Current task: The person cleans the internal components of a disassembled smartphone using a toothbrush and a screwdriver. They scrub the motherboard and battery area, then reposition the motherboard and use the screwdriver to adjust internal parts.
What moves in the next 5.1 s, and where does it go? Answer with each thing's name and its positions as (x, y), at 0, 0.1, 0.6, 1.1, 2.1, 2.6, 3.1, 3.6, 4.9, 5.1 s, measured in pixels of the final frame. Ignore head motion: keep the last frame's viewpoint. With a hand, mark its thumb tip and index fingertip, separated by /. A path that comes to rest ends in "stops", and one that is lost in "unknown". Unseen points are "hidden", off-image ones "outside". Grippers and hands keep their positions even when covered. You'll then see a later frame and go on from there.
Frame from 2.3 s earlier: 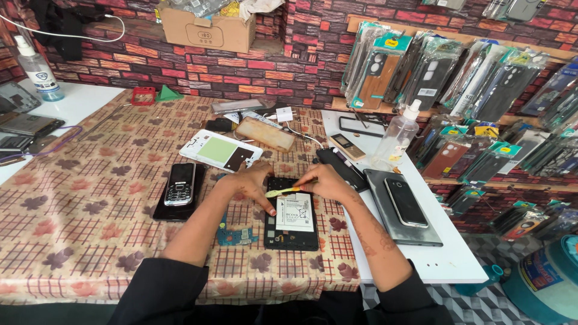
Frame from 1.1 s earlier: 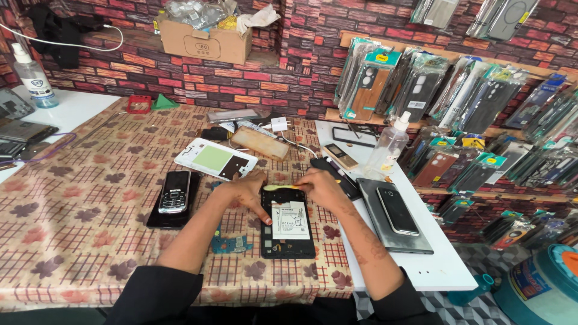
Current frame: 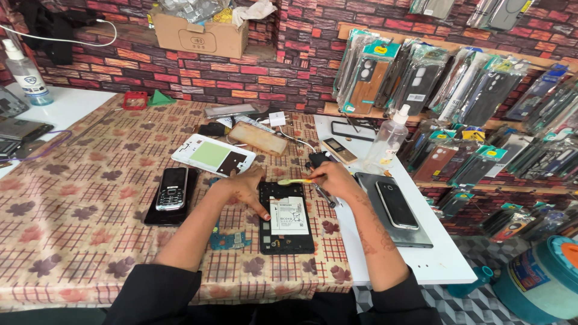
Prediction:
yellow toothbrush: (306, 181) (296, 182) (299, 183) (304, 188) (300, 186) (300, 188) (299, 186) (304, 188) (325, 187) (319, 186)
right hand: (314, 181)/(309, 176) (304, 184)/(298, 179) (305, 184)/(300, 179) (313, 191)/(308, 184) (309, 189)/(304, 184) (308, 191)/(303, 185) (306, 189)/(302, 182) (313, 191)/(309, 184) (336, 185)/(329, 184) (325, 188)/(321, 184)

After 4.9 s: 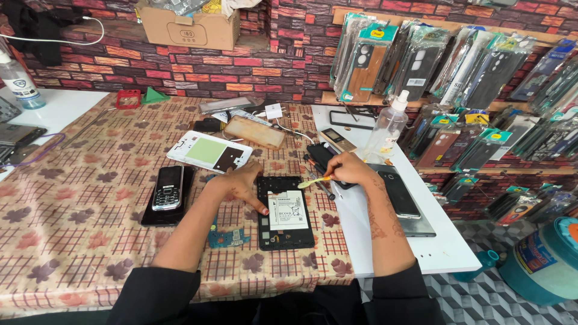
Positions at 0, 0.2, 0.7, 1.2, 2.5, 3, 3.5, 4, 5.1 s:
yellow toothbrush: (323, 179) (316, 178) (319, 175) (283, 201) (288, 219) (289, 199) (286, 210) (309, 220) (310, 225)
left hand: (261, 216)/(259, 174) (262, 216)/(260, 173) (262, 214)/(260, 172) (264, 186)/(259, 173) stops
right hand: (334, 176)/(327, 175) (323, 180)/(318, 175) (326, 175)/(321, 173) (293, 200)/(286, 198) (302, 216)/(290, 214) (300, 196)/(295, 192) (299, 208)/(292, 202) (321, 217)/(312, 212) (322, 220)/(309, 216)

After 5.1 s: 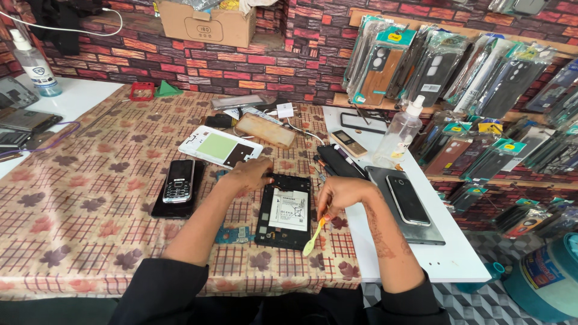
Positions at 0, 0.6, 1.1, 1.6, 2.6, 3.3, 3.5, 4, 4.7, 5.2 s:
yellow toothbrush: (320, 226) (299, 216) (304, 219) (310, 228) (348, 171) (371, 174) stops
blue motherboard: (231, 235) (231, 235) (231, 235) (231, 235) (231, 235) (229, 223) (239, 213) (270, 226) (276, 227) (275, 227)
left hand: (272, 182)/(269, 171) (279, 198)/(266, 173) (281, 196)/(271, 164) (283, 195)/(271, 164) (274, 168)/(271, 167) (252, 190)/(250, 169) (261, 186)/(256, 175) (283, 189)/(283, 172) (293, 189)/(288, 175) (293, 182)/(288, 167)
right hand: (331, 221)/(318, 217) (308, 215)/(300, 207) (311, 219)/(303, 212) (318, 225)/(308, 218) (350, 174)/(349, 167) (328, 164)/(329, 161) (319, 167)/(320, 164) (313, 173)/(315, 168) (306, 181)/(308, 177) (303, 186)/(304, 181)

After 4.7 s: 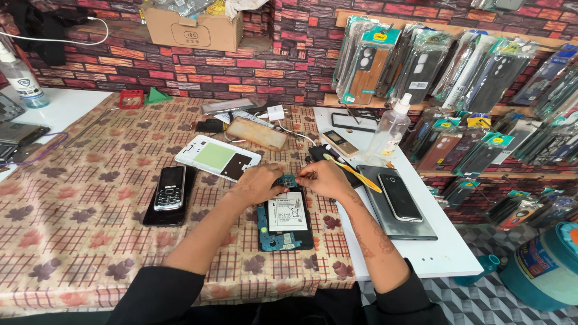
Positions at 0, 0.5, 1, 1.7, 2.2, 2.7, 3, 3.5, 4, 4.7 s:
left hand: (285, 192)/(279, 177) (285, 184)/(280, 170) (256, 218)/(268, 179) (255, 219)/(269, 180) (256, 217)/(267, 174) (257, 217)/(266, 176) (257, 218)/(267, 177) (257, 219)/(267, 179) (257, 223)/(274, 172) (257, 225)/(272, 177)
right hand: (297, 182)/(300, 178) (295, 187)/(296, 183) (295, 230)/(301, 218) (293, 190)/(288, 177) (296, 190)/(294, 175) (295, 188)/(294, 177) (296, 188)/(294, 176) (292, 189)/(293, 178) (297, 238)/(277, 171) (295, 238)/(273, 174)

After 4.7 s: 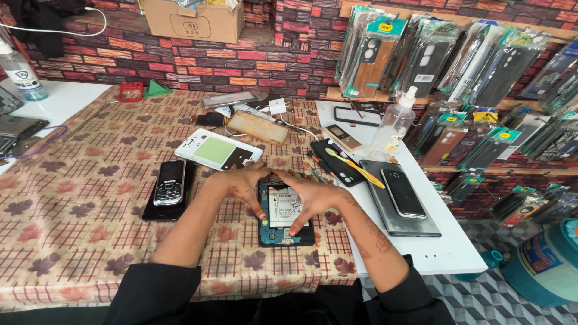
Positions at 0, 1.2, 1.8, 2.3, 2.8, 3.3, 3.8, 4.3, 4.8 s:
left hand: (258, 222)/(273, 173) (259, 225)/(282, 181) (262, 226)/(279, 182) (258, 226)/(276, 181) (258, 225)/(275, 177) (259, 226)/(276, 176) (260, 221)/(279, 188) (268, 229)/(281, 181) (275, 235)/(287, 177)
right hand: (296, 236)/(274, 170) (285, 233)/(275, 169) (284, 233)/(278, 168) (286, 226)/(274, 170) (283, 231)/(274, 167) (283, 234)/(273, 165) (280, 235)/(269, 170) (286, 233)/(270, 169) (291, 227)/(278, 159)

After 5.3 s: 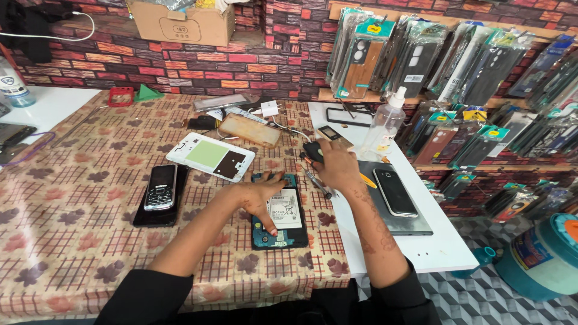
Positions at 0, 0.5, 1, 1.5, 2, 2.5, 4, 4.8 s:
silver precision screwdriver: (320, 187) (319, 184) (301, 134) (272, 175) (261, 182) (261, 184) (279, 210) (278, 211)
left hand: (269, 238)/(281, 181) (269, 238)/(286, 186) (270, 227)/(285, 178) (235, 171)/(242, 168) (239, 176)/(242, 169) (242, 173)/(242, 166) (242, 181)/(242, 176) (242, 181)/(243, 176)
right hand: (313, 168)/(319, 141) (316, 176)/(311, 159) (308, 143)/(303, 141) (274, 172)/(269, 173) (266, 181)/(260, 182) (264, 182)/(261, 184) (275, 196)/(275, 200) (274, 198)/(275, 202)

